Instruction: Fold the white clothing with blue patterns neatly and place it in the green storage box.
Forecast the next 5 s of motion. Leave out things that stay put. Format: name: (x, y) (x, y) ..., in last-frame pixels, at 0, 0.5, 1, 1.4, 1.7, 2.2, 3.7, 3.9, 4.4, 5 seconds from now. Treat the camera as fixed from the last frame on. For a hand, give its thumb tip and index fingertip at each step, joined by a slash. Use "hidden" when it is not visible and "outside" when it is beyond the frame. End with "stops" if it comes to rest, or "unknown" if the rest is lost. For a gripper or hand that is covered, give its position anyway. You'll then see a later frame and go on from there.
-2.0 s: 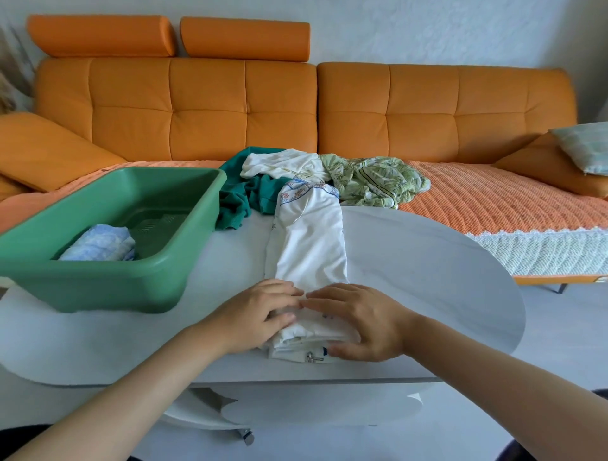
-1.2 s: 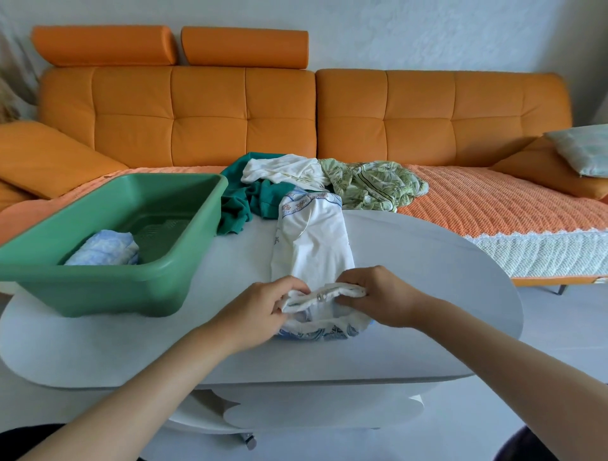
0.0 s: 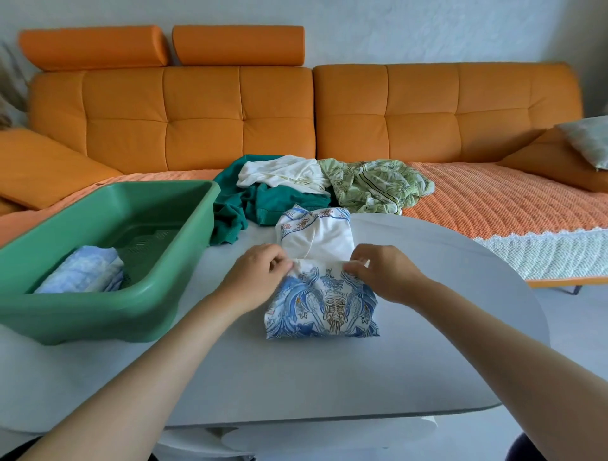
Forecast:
left hand: (292, 262)/(284, 271) (322, 329)/(325, 282) (299, 337)/(313, 293) (299, 279)/(294, 288) (302, 261)/(317, 249) (307, 280)/(304, 263) (306, 278)/(314, 235) (312, 279)/(335, 255) (316, 306)/(315, 259) (295, 269)/(289, 263)
right hand: (344, 263)/(353, 267) (352, 293)/(323, 268) (347, 340)/(333, 297) (361, 283)/(372, 293) (350, 272)/(360, 280) (325, 292)/(326, 261) (336, 270)/(346, 230) (350, 270)/(333, 241) (342, 302)/(331, 257) (341, 265)/(352, 261)

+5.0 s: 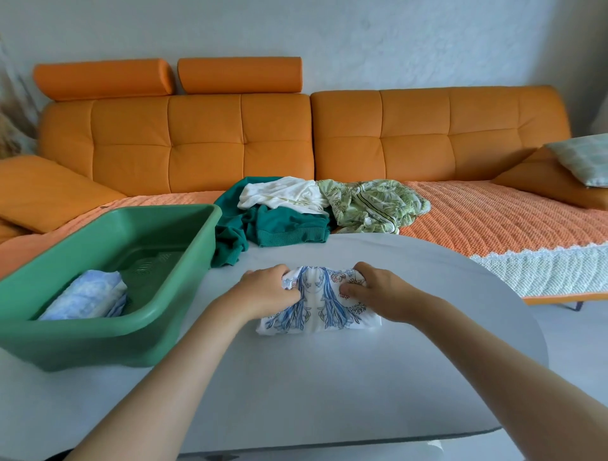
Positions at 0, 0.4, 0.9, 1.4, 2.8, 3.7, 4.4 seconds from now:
white garment with blue patterns: (319, 300) (322, 303) (311, 302) (323, 298) (128, 245) (154, 268) (169, 287)
left hand: (294, 290)/(289, 285) (302, 287)/(327, 267) (291, 295)/(296, 276) (304, 326)/(316, 272) (81, 256)/(116, 223) (122, 262)/(152, 243) (132, 279)/(130, 260)
right hand: (340, 286)/(350, 282) (338, 285)/(318, 255) (319, 309)/(325, 267) (340, 324)/(336, 271) (163, 232)/(134, 209) (135, 300)/(141, 283) (145, 265)/(131, 254)

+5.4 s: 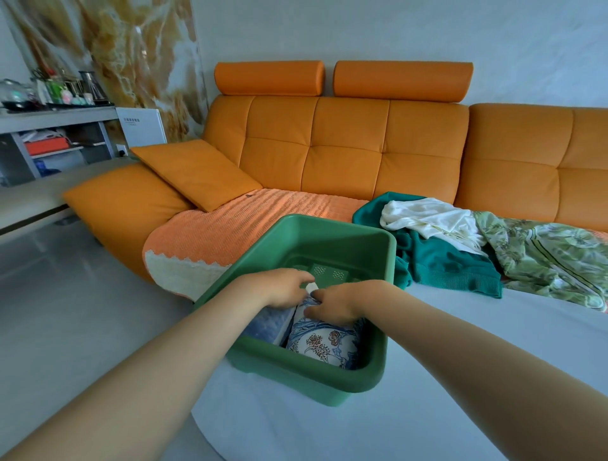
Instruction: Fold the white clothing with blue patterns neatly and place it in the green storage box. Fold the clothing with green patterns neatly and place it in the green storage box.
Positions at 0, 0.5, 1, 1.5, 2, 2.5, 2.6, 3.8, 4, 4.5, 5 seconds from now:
white garment with blue patterns: (325, 333) (306, 311) stops
green leaf-patterned garment: (546, 259) (546, 259) (546, 259) (546, 260) (550, 259) (511, 304) (500, 313) (484, 319) (480, 321) (474, 318) (479, 315)
left hand: (306, 288)/(314, 274) (410, 203)/(409, 211) (519, 246)/(517, 242) (535, 286)/(539, 259) (520, 254)/(549, 251) (456, 312)/(477, 323) (444, 326)/(460, 331) (543, 369)/(539, 319) (501, 329)/(507, 329) (529, 379)/(523, 349) (436, 303)/(445, 309)
right hand: (303, 307)/(312, 293) (437, 246)/(433, 254) (551, 271)/(537, 262) (584, 293)/(566, 273) (571, 272)/(572, 272) (558, 385)/(552, 365) (555, 399)/(567, 397) (567, 325)/(567, 356) (573, 336)/(572, 321) (546, 357)/(540, 342) (572, 318)/(565, 340)

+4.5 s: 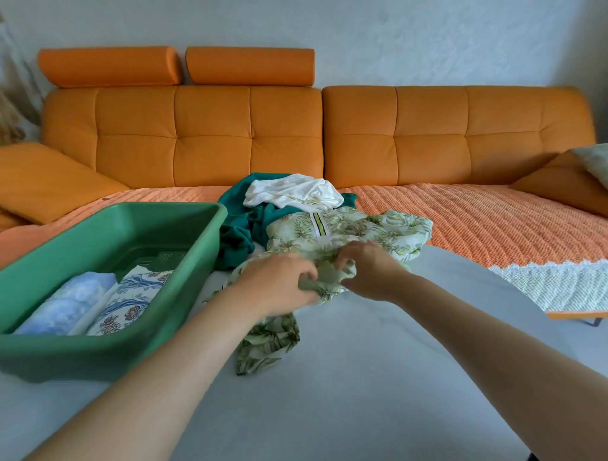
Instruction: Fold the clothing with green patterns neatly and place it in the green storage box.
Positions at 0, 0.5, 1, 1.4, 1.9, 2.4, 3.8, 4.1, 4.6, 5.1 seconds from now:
green leaf-patterned garment: (318, 268) (321, 264) (319, 291) (305, 281) (323, 286) (300, 294) (289, 294) (283, 300) (287, 308) (306, 318)
left hand: (315, 299)/(316, 277) (236, 254)/(255, 260) (294, 271)/(327, 254) (249, 242)/(282, 225) (295, 252)/(265, 258) (310, 269)/(328, 272) (285, 265)/(315, 225) (266, 273)/(303, 277) (307, 275)/(293, 277) (259, 260)/(255, 271)
right hand: (342, 281)/(337, 270) (352, 243)/(352, 262) (351, 299)/(338, 250) (390, 241)/(373, 244) (382, 271)/(348, 265) (343, 249)/(346, 244) (329, 297)/(326, 274) (320, 286)/(318, 265) (329, 323)/(349, 320) (358, 278)/(337, 275)

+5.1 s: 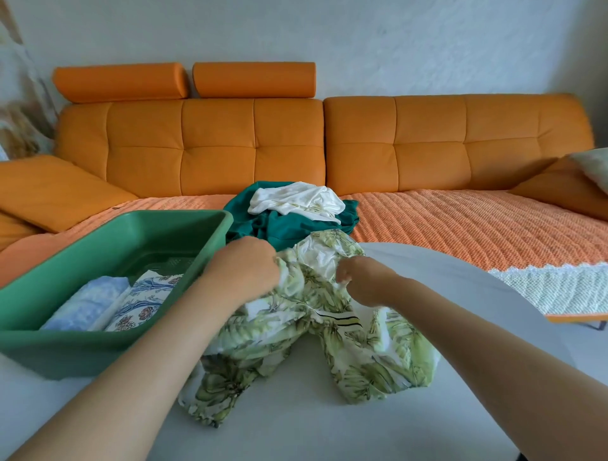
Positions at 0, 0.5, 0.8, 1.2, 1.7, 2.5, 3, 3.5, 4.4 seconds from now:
green leaf-patterned garment: (309, 318) (308, 326) (335, 318) (333, 327) (338, 328) (347, 340) (347, 345) (354, 330) (369, 317)
left hand: (264, 262)/(260, 273) (271, 309)/(309, 300) (271, 283)/(282, 295) (277, 280)/(267, 274) (281, 272)/(292, 281) (268, 296)/(313, 292) (273, 309)/(283, 273) (281, 259)/(291, 226) (280, 323)/(285, 285)
right hand: (358, 280)/(338, 277) (343, 299)/(347, 306) (392, 297)/(394, 302) (349, 276)/(332, 271) (357, 276)/(350, 277) (347, 317)/(361, 327) (337, 308)/(325, 291) (406, 250)/(399, 224) (314, 334)/(312, 301)

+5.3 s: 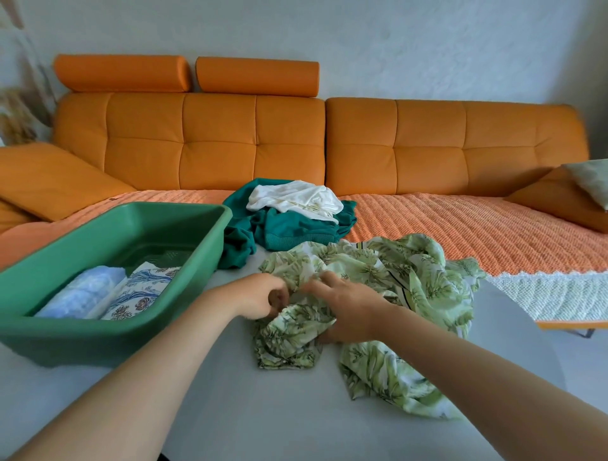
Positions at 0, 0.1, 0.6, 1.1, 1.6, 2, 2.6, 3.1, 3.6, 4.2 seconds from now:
green leaf-patterned garment: (371, 309) (370, 311) (371, 312) (370, 310) (370, 315) (359, 312) (356, 317) (355, 331) (352, 324) (316, 308)
left hand: (272, 306)/(291, 301) (273, 297)/(281, 300) (304, 317)/(295, 295) (240, 253)/(259, 259) (340, 320)/(326, 288) (229, 270)/(236, 246) (249, 316)/(244, 301) (339, 338)/(358, 347) (467, 373)/(442, 344) (304, 259)/(324, 257)
right hand: (320, 338)/(303, 289) (335, 308)/(327, 296) (371, 258)/(357, 235) (371, 269)/(361, 233) (347, 268)/(329, 233) (357, 277)/(339, 263) (359, 330)/(345, 306) (427, 289)/(400, 282) (465, 310)/(438, 259) (429, 284)/(418, 273)

